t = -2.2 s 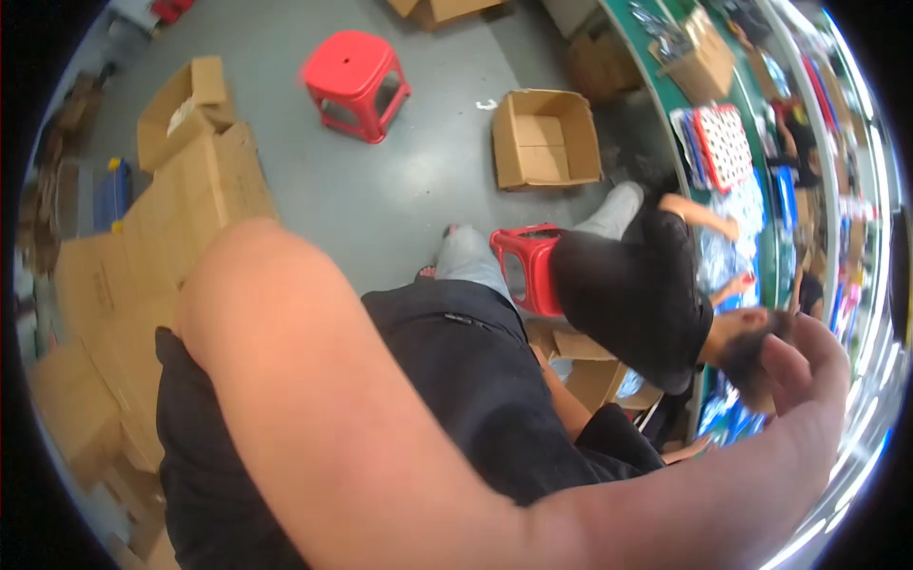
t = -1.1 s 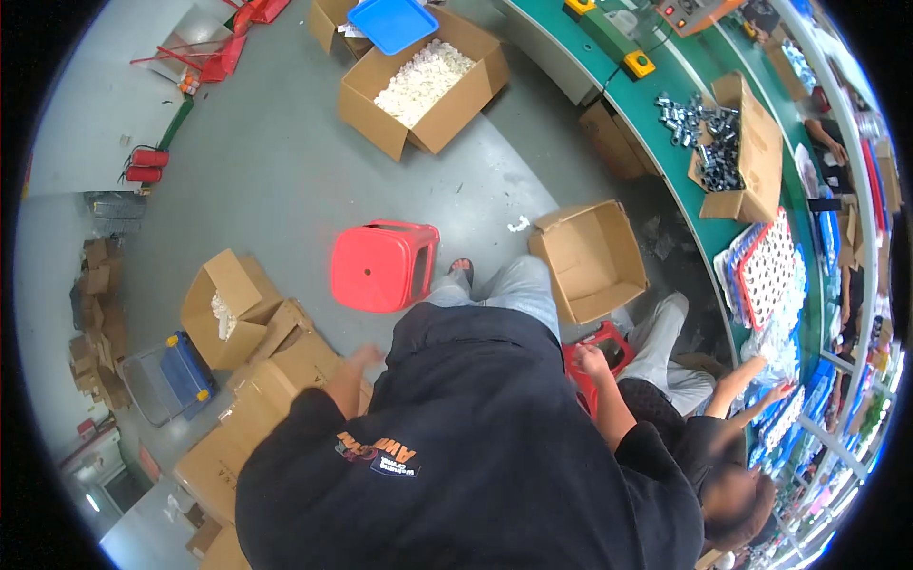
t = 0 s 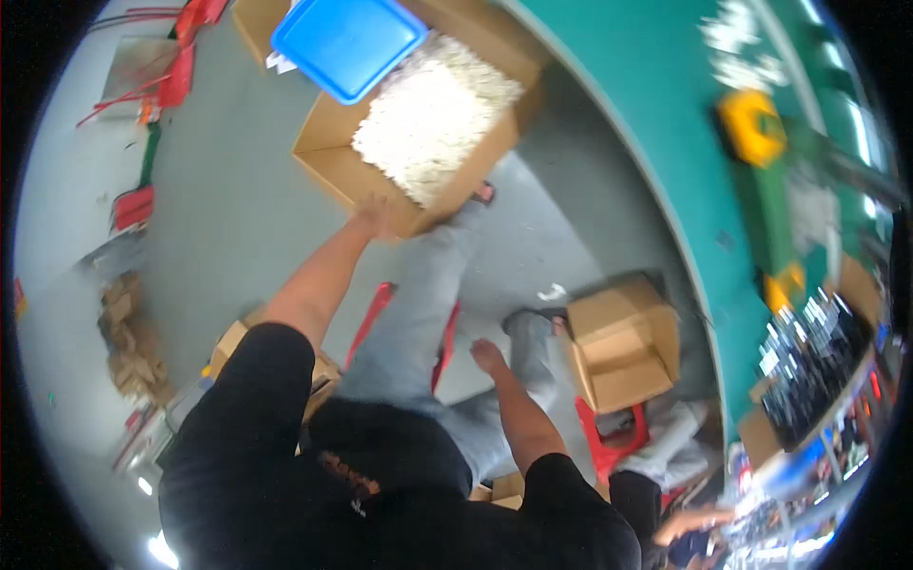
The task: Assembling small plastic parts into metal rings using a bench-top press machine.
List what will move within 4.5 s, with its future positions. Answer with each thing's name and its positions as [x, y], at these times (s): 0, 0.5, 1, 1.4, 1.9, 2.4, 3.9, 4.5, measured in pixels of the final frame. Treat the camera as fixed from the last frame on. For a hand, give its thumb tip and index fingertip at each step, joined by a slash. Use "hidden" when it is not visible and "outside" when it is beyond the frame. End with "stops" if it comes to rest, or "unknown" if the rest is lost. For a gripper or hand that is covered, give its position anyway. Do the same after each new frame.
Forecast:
red plastic stool: [404, 342] [392, 372] [431, 326] [438, 320] [443, 316] [466, 272] [501, 236] [501, 230]
large cardboard box of white parts: [425, 121] [376, 144] [381, 123] [369, 144] [397, 120] [380, 117] [372, 114] [364, 96]
left hand: [364, 243]/[354, 217] [332, 248]/[337, 226] [345, 226]/[341, 206] [364, 226]/[357, 198] [375, 236]/[368, 224] [380, 243]/[374, 236] [369, 211]/[362, 209] [345, 177]/[340, 173]
right hand: [442, 349]/[441, 343] [362, 368]/[365, 358] [405, 318]/[413, 315] [463, 281]/[466, 272] [404, 327]/[406, 321] [458, 293]/[466, 282] [496, 227]/[496, 231] [570, 297]/[565, 303]

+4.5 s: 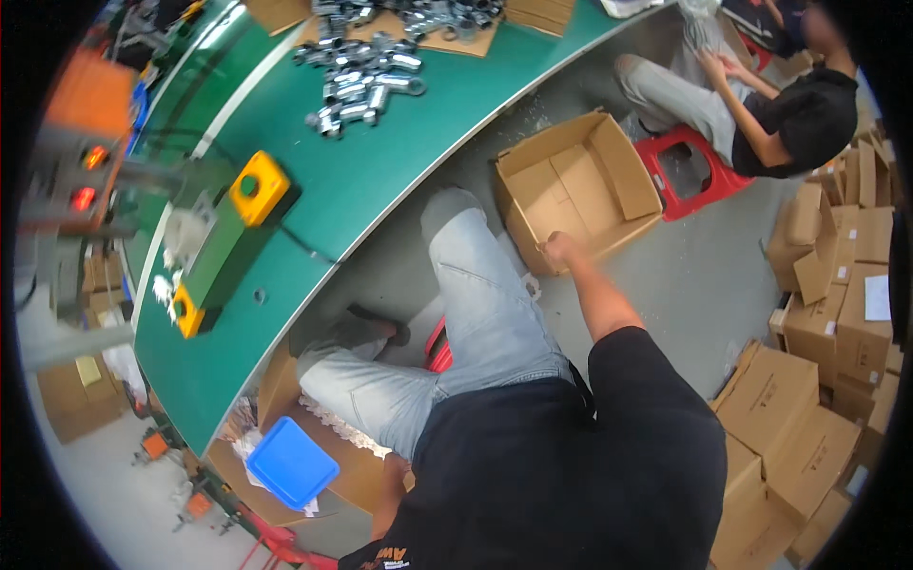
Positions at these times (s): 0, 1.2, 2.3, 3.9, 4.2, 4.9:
small open cardboard box: [576, 192] [618, 211] [652, 256] [568, 208] [569, 241] [556, 204]
left hand: [408, 452]/[403, 455] [342, 411]/[344, 416] [355, 390]/[358, 389] [360, 417]/[365, 413] [369, 394]/[369, 392] [373, 397]/[369, 391]
right hand: [536, 245]/[549, 245] [658, 246]/[651, 245] [740, 287]/[722, 284] [521, 265]/[536, 248] [529, 267]/[535, 267] [520, 293]/[515, 291]

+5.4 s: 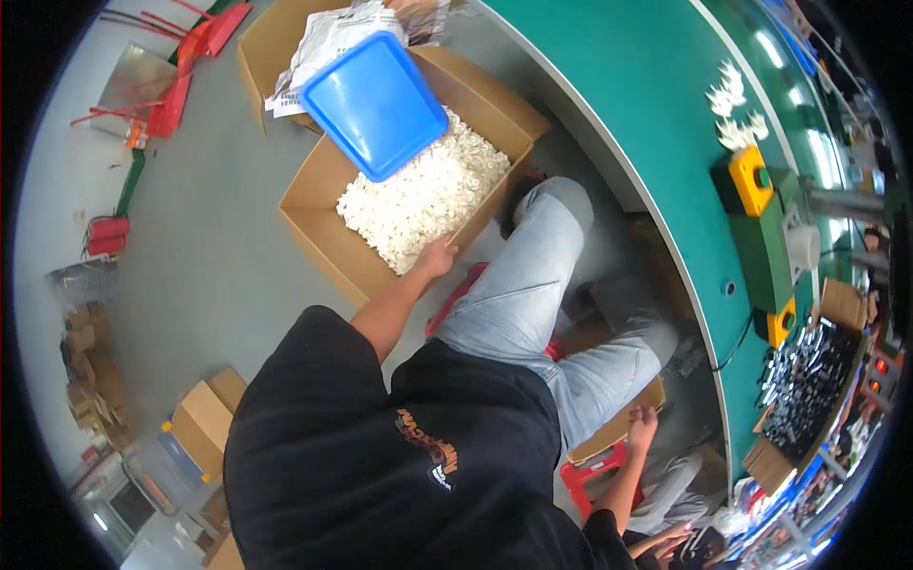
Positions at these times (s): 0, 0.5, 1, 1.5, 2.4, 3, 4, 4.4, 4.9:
small open cardboard box: [613, 399] [659, 397] stops
blue plastic tray: [374, 105] [397, 130] [382, 133] [387, 140] [361, 135] [386, 125] [411, 136] [411, 154] [391, 172]
heap of white plastic parts: hidden hidden hidden hidden hidden hidden hidden [440, 196] [435, 230]
left hand: [456, 248]/[454, 232] [391, 178]/[370, 190] [368, 161]/[365, 150] [406, 147]/[402, 135] [398, 186]/[384, 165] [406, 171]/[405, 152] [419, 189]/[420, 170] [396, 190]/[398, 174] [393, 229]/[397, 231]
right hand: [636, 406]/[636, 402] [676, 429]/[676, 425] [678, 480]/[671, 487] [683, 385]/[682, 386] [414, 133]/[401, 127] [445, 118]/[434, 116] [489, 150]/[474, 135] [490, 148]/[469, 140] [469, 165]/[460, 167]

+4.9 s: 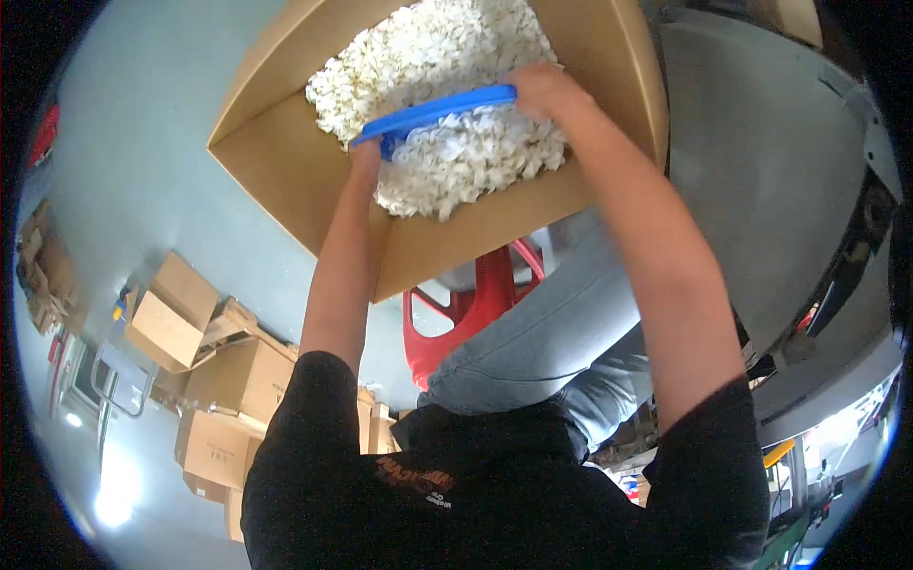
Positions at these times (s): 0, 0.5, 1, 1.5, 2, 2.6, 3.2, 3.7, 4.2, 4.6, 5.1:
blue plastic tray: [449, 131] [436, 100] [471, 92] [457, 75] [475, 105] [483, 164] [577, 326] [768, 443] [843, 343] [838, 383] [839, 380]
heap of white plastic parts: [468, 157] [467, 109] [489, 99] [462, 82] [482, 108] [493, 174] [594, 340] [772, 456] [844, 351] [839, 390] [838, 388]
left hand: [406, 122]/[411, 123] [403, 134]/[406, 132] [418, 132]/[423, 121] [389, 128]/[406, 116] [386, 167]/[401, 132] [348, 241]/[368, 179] [364, 279]/[396, 211] [537, 425]/[635, 264] [833, 348]/[852, 259] [833, 353]/[851, 279] [842, 322]/[836, 284]
right hand: [556, 102]/[540, 91] [545, 92]/[551, 95] [547, 92]/[546, 88] [629, 124]/[612, 114] [697, 254]/[679, 226] [681, 325]/[677, 281] [656, 402]/[698, 330] [751, 501]/[797, 434] [818, 405]/[821, 358] [768, 450]/[785, 416] [756, 448]/[782, 446]

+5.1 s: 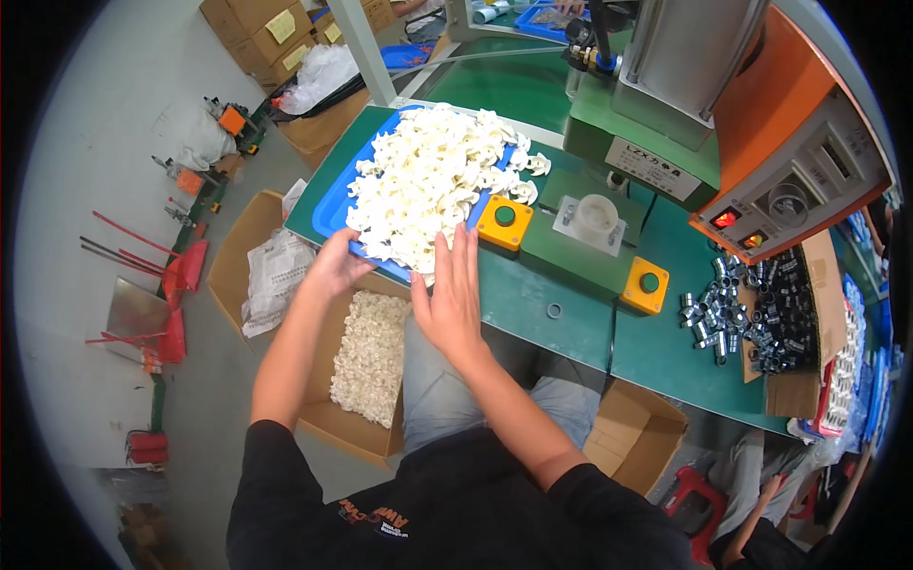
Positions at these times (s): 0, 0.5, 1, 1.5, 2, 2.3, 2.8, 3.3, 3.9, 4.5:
red plastic stool: [418, 452] [418, 452] [418, 452] [513, 403] [531, 431] [513, 403] [515, 389] stops
white plastic impeller part: hidden hidden [453, 252] [600, 314] [598, 329] [593, 324] [585, 316] [581, 320] [587, 226] [594, 211]
metal ring: [553, 311] [553, 311] [553, 311] [553, 311] [553, 311] [559, 305] [623, 202] [613, 181] hidden hidden
left hand: [357, 231]/[370, 228] [350, 262]/[356, 280] [405, 289]/[412, 292] [509, 389]/[509, 388] [538, 437]/[531, 439] [537, 393]/[530, 387] [558, 404]/[563, 395] [576, 335]/[582, 307] [583, 250]/[587, 219] [591, 228]/[596, 208]
right hand: [418, 275]/[442, 236] [421, 262]/[433, 228] [445, 273]/[442, 244] [590, 333]/[580, 315] [560, 345]/[575, 316] [565, 324]/[578, 307] [615, 211]/[631, 200] [606, 193]/[617, 182] [648, 284]/[662, 268] [652, 306]/[666, 291]

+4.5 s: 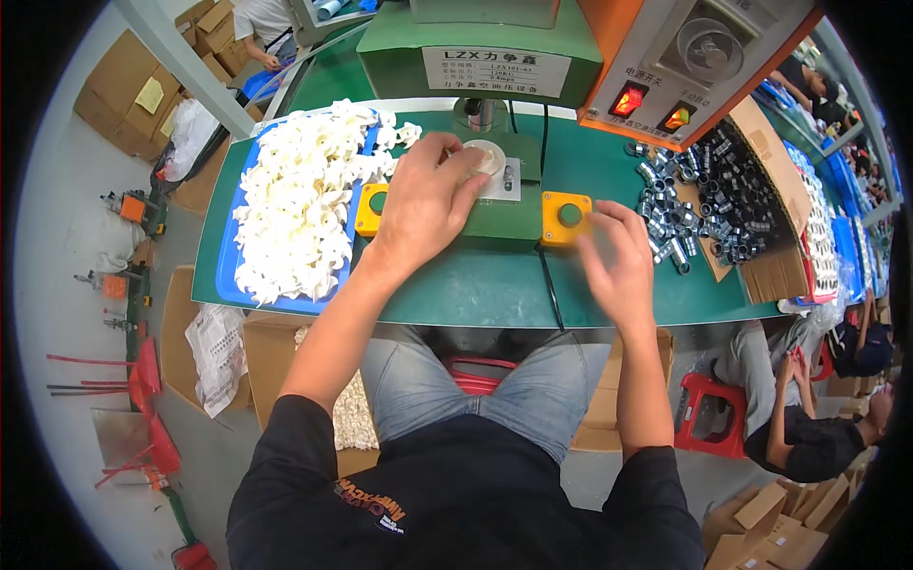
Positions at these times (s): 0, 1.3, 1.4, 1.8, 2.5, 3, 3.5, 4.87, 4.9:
white plastic impeller part: [481, 161] [481, 165] [481, 165] [481, 165] [498, 152] [597, 427] stops
white plastic impeller part: hidden hidden hidden hidden hidden [353, 160] [455, 156] [485, 157] [484, 157]
metal ring: hidden hidden hidden hidden hidden hidden [625, 219] [545, 141] [541, 140]
left hand: [478, 181]/[476, 157] [398, 233]/[388, 203] [394, 231]/[386, 201] [389, 241]/[382, 208] [350, 227]/[349, 205] [345, 183]/[357, 159] [445, 176]/[439, 148] [483, 194]/[492, 174] [482, 197]/[491, 173]
right hand: [583, 240]/[593, 218] [560, 249]/[576, 216] [559, 249]/[575, 217] [539, 229]/[564, 180] [479, 155]/[503, 126] [652, 342]/[672, 311] [623, 226]/[630, 212] [547, 148]/[553, 126] [540, 153]/[550, 129]

